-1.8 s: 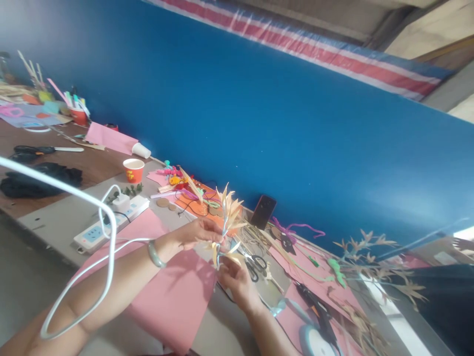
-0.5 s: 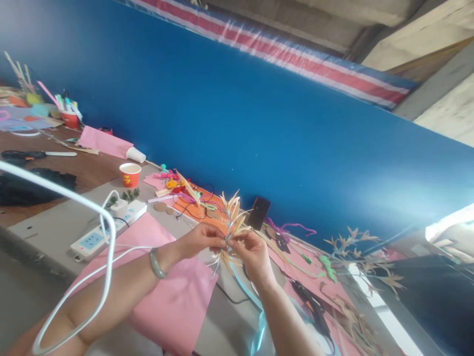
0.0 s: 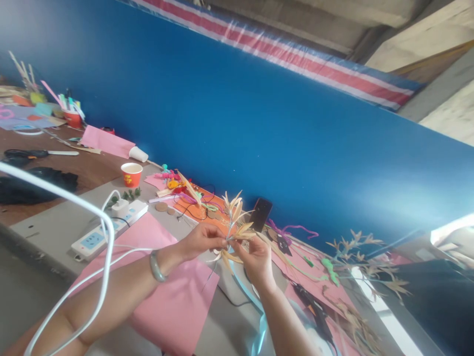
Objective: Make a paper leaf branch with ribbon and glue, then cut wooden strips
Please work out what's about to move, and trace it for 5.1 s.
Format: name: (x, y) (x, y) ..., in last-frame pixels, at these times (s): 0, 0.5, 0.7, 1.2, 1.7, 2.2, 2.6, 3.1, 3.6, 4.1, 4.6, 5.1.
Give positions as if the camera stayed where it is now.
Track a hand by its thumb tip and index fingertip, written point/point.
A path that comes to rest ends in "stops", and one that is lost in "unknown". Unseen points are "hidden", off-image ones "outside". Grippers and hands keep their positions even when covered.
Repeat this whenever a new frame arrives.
light blue ribbon: (255, 301) (253, 300) (253, 299) (258, 303) (258, 303) (256, 302) (256, 303) (256, 303) (257, 303) (254, 302) (250, 300) (244, 300)
right hand: (233, 240)/(235, 241) (230, 240)/(233, 246) (230, 240)/(232, 244) (229, 239)/(233, 239) (237, 240)/(237, 245) (237, 240)/(233, 249) (237, 237)/(239, 223) (246, 235)/(247, 234) (245, 236)/(248, 230) (233, 227)/(233, 229) (227, 230)/(228, 232) (227, 230)/(231, 235)

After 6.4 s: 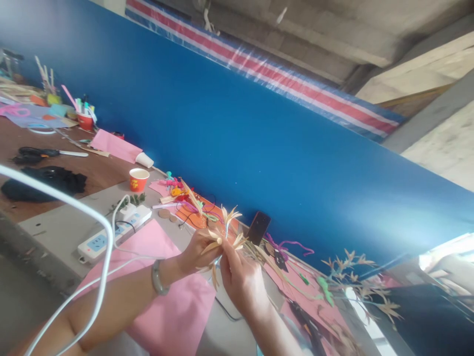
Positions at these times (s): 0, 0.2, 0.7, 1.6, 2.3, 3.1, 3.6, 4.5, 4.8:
tan paper leaf branch: (224, 238) (225, 236) (224, 236) (225, 232) (224, 231) (222, 231) (226, 229) (230, 232) (229, 231)
light blue ribbon: (259, 350) (260, 351) outside (245, 309) (282, 323) (282, 323) (247, 308) stops
left hand: (225, 244)/(212, 253) (225, 241)/(214, 250) (225, 241)/(210, 249) (226, 237)/(219, 242) (222, 228)/(210, 241) (222, 229)/(212, 240) (225, 236)/(222, 239) (218, 231)/(223, 224) (221, 228)/(224, 225)
right hand: (228, 253)/(222, 240) (229, 257)/(226, 238) (227, 256)/(222, 237) (221, 247)/(219, 257) (219, 247)/(217, 257) (227, 249)/(225, 249) (229, 230)/(227, 236) (233, 230)/(232, 236) (227, 234)/(233, 237)

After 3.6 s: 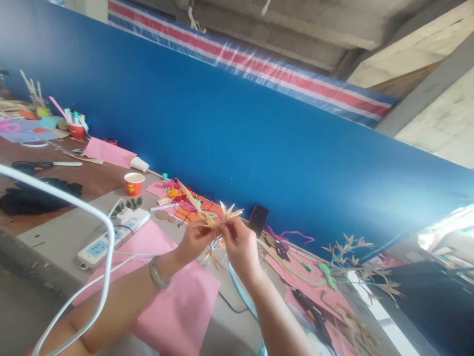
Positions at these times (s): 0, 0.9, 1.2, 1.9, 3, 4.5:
tan paper leaf branch: (221, 223) (225, 227) (224, 226) (226, 226) (233, 223) (222, 208)
light blue ribbon: (245, 298) (247, 300) (246, 299) (247, 299) (251, 305) (248, 298)
left hand: (221, 231)/(219, 234) (213, 227)/(218, 219) (216, 223)/(219, 220) (218, 224)/(218, 226) (208, 215)/(218, 221) (216, 228)/(212, 231)
right hand: (224, 225)/(223, 230) (228, 224)/(228, 230) (222, 228)/(229, 230) (225, 227)/(230, 233) (235, 219)/(238, 236) (249, 237)/(244, 242)

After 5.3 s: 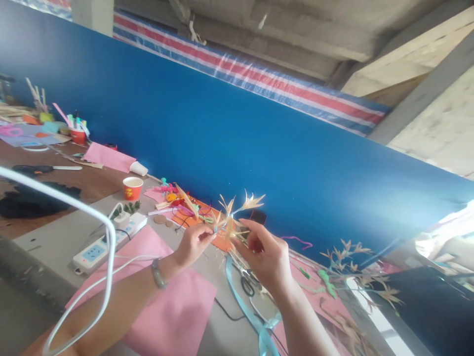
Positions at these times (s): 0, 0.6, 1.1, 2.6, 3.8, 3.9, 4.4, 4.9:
tan paper leaf branch: (231, 218) (232, 223) (232, 225) (220, 213) (226, 220) (226, 220) (228, 225) (230, 226)
left hand: (213, 235)/(212, 237) (212, 234)/(212, 236) (213, 235)/(213, 237) (217, 236)/(213, 239) (221, 245)/(217, 247) (221, 246)/(217, 249) (222, 252)/(221, 256) (224, 255)/(222, 259)
right hand: (237, 237)/(242, 221) (239, 242)/(235, 228) (235, 244)/(232, 234) (250, 253)/(245, 246) (242, 247)/(248, 246) (250, 243)/(261, 238) (257, 241)/(257, 237) (247, 234)/(241, 236)

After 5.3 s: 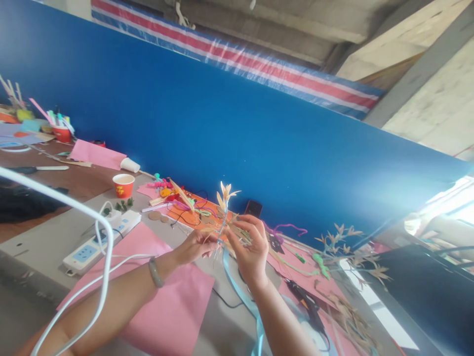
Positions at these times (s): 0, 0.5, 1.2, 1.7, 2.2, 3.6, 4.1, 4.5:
tan paper leaf branch: (224, 219) (220, 216) (222, 213) (225, 212) (212, 214) (211, 217) (211, 215) (238, 210)
left hand: (220, 245)/(216, 250) (218, 241)/(217, 244) (217, 238)/(212, 242) (200, 217)/(198, 213) (195, 215)/(206, 214) (204, 216)/(204, 219) (202, 212)/(203, 215) (196, 208)/(197, 213)
right hand: (229, 229)/(234, 226) (254, 236)/(265, 217) (211, 245)/(210, 252) (226, 238)/(224, 244) (224, 241)/(220, 245) (223, 241)/(218, 241) (218, 242)/(217, 250) (231, 236)/(230, 242)

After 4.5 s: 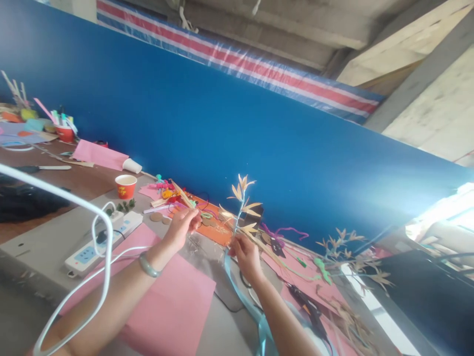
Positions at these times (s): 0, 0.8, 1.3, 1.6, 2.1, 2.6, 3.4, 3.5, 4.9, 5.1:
tan paper leaf branch: (240, 213) (218, 215) (225, 213) (221, 216) (223, 217) (228, 216) (218, 221) (217, 220) (223, 216) (224, 214)
light blue ribbon: (245, 301) (261, 347) (244, 303) (261, 351) (259, 353) (242, 301) (237, 261) (237, 260) (243, 301) (244, 301)
left hand: (199, 210)/(200, 215) (216, 233)/(213, 237) (212, 233)/(215, 217) (213, 228)/(214, 224) (212, 225)/(211, 229) (208, 220)/(207, 219) (210, 224)/(210, 220) (209, 223)/(210, 219) (191, 203)/(199, 209) (200, 213)/(202, 216)
right hand: (234, 239)/(232, 245) (211, 249)/(211, 259) (217, 243)/(217, 252) (216, 246)/(216, 254) (213, 248)/(213, 256) (215, 246)/(215, 253) (206, 255)/(205, 265) (206, 254)/(204, 264) (215, 247)/(214, 256) (216, 245)/(216, 253)

